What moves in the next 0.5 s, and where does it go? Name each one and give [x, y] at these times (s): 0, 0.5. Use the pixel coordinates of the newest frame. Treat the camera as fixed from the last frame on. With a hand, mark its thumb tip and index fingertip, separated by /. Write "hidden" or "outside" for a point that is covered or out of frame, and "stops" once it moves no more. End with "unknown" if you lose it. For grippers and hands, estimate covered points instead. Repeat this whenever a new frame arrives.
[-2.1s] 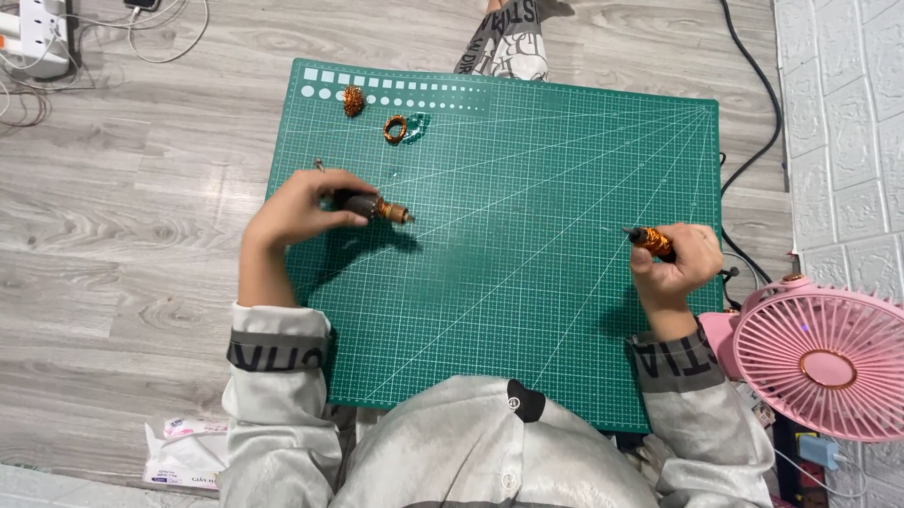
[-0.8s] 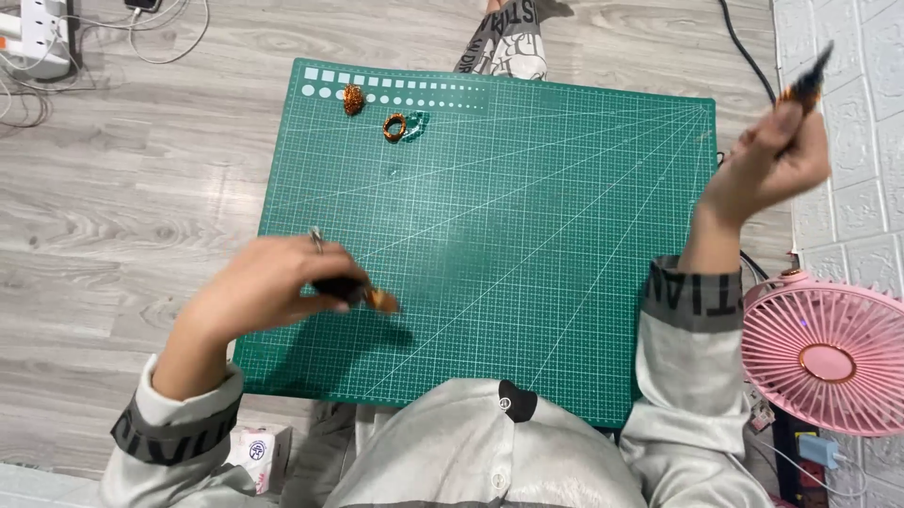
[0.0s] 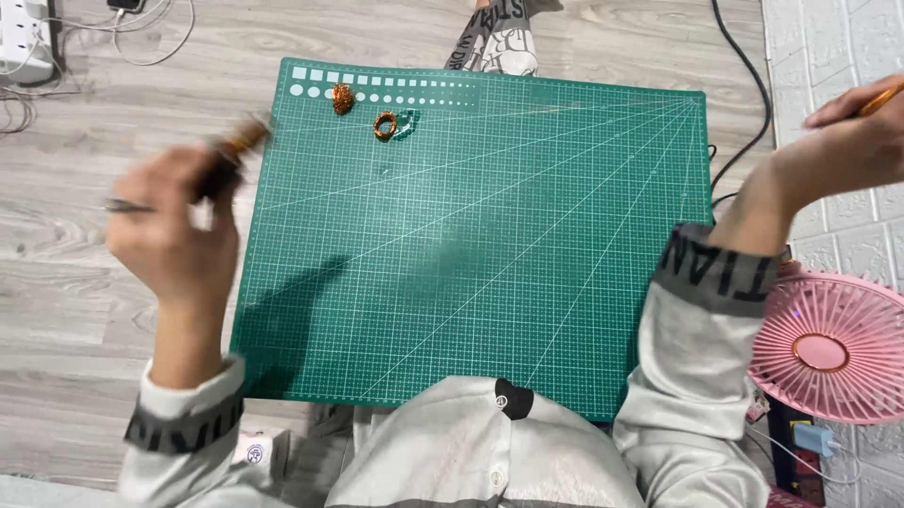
dark motor armature with copper commutator: [223, 164] [303, 361]
black and orange soldering iron wrapped in copper wire: [876, 103] [823, 20]
left hand: [227, 160]/[198, 145] [302, 374]/[295, 339]
right hand: outside/[849, 114] [825, 29]/[784, 70]

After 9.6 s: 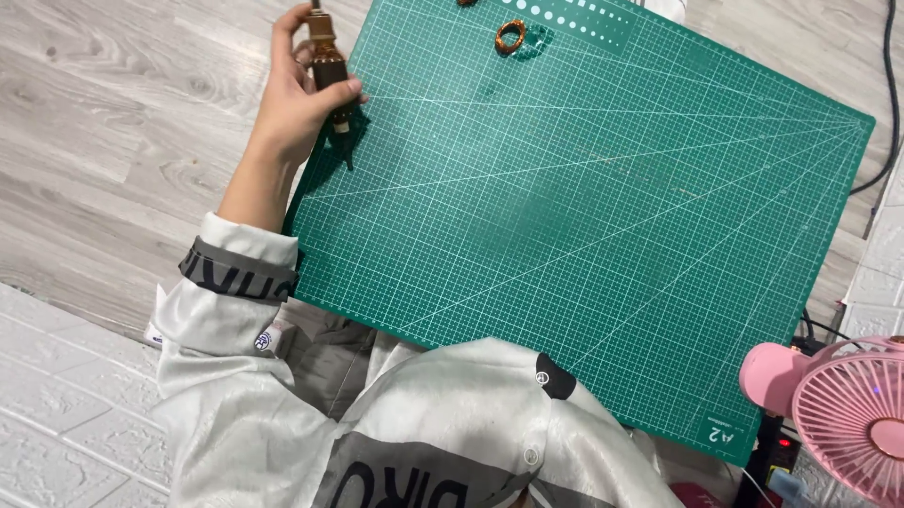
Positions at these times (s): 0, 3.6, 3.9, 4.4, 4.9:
dark motor armature with copper commutator: [329, 68] [240, 239] [252, 234] hidden hidden
left hand: [353, 88]/[306, 3] [254, 233]/[222, 231] [252, 218]/[251, 218] [265, 236]/[265, 219] [469, 207]/[491, 119]

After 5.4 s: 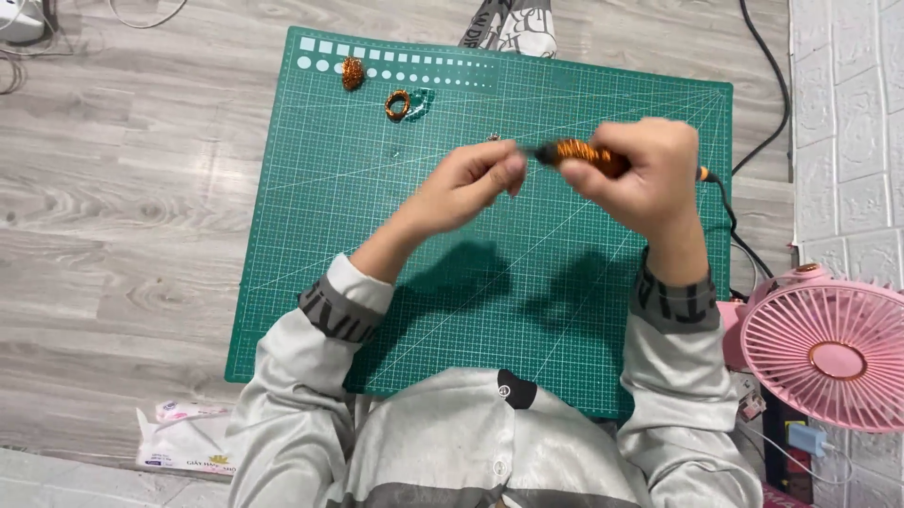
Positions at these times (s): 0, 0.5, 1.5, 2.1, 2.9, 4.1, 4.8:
black and orange soldering iron wrapped in copper wire: [616, 162] [579, 205] [590, 223] [615, 190] [622, 168] [589, 214] [608, 183]
left hand: [522, 163]/[515, 192] [511, 191]/[492, 188] [520, 212]/[506, 207] [538, 181]/[549, 192] [536, 177]/[541, 179] [511, 211]/[515, 211] [523, 182]/[529, 187]
right hand: [554, 168]/[605, 179] [513, 209]/[555, 217] [538, 228]/[566, 238] [565, 199]/[577, 199] [582, 166]/[583, 179] [546, 220]/[550, 221] [563, 185]/[558, 186]

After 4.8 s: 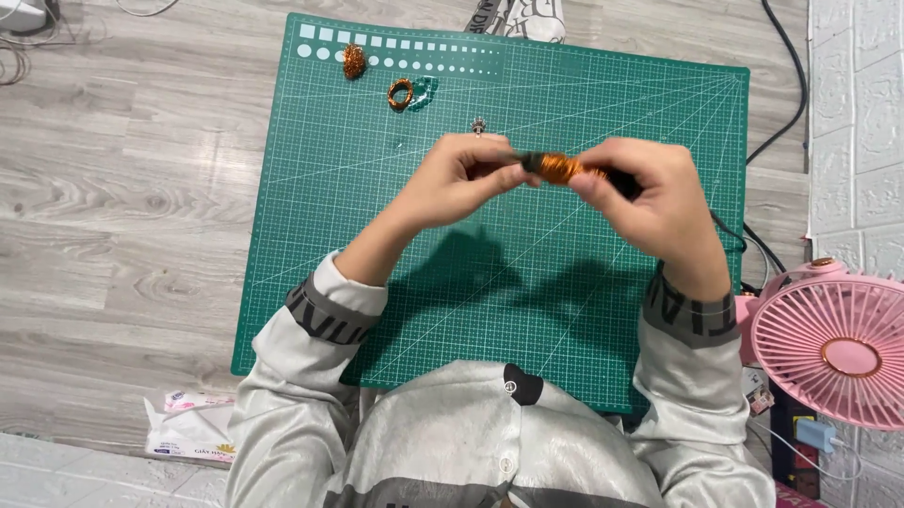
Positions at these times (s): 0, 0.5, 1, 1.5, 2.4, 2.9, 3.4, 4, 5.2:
black and orange soldering iron wrapped in copper wire: [614, 179] [609, 181] [588, 245] [635, 154] [619, 165] [612, 204] [636, 188] [599, 248] [582, 179]
left hand: [526, 177]/[531, 183] [534, 196]/[530, 191] [517, 219]/[507, 214] [534, 177]/[537, 185] [519, 174]/[513, 190] [463, 214]/[447, 240] [505, 188]/[476, 209] [506, 193]/[491, 206] [289, 224]/[296, 184]
right hand: [567, 181]/[562, 181] [556, 173]/[569, 176] [549, 257]/[541, 261] [584, 151]/[589, 154] [566, 151]/[579, 150] [573, 195]/[563, 194] [649, 169]/[620, 163] [570, 264]/[559, 253] [536, 168]/[562, 172]

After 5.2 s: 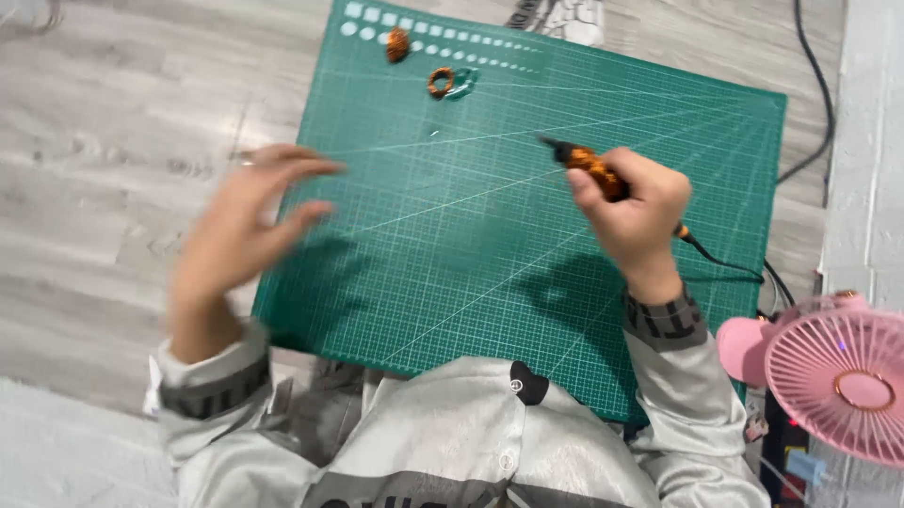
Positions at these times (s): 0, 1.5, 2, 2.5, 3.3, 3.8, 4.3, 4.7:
dark motor armature with copper commutator: hidden hidden [130, 240] [246, 264] [333, 327] [318, 245] [191, 177] [6, 37]
black and orange soldering iron wrapped in copper wire: [613, 185] [611, 194] [684, 185] [793, 165] [799, 177] [804, 176] [765, 264] [597, 269]
left hand: [317, 208]/[327, 169] [253, 234]/[233, 232] [145, 236]/[119, 224] [270, 273]/[243, 218] [361, 351]/[352, 294] [331, 249]/[314, 206] [190, 155]/[196, 153] outside/[30, 7]
right hand: [567, 171]/[592, 177] [575, 178]/[590, 195] [732, 164]/[677, 178] [857, 144]/[837, 152] [858, 161]/[844, 165] [862, 154]/[850, 162] [738, 302]/[728, 286] [522, 300]/[560, 294]

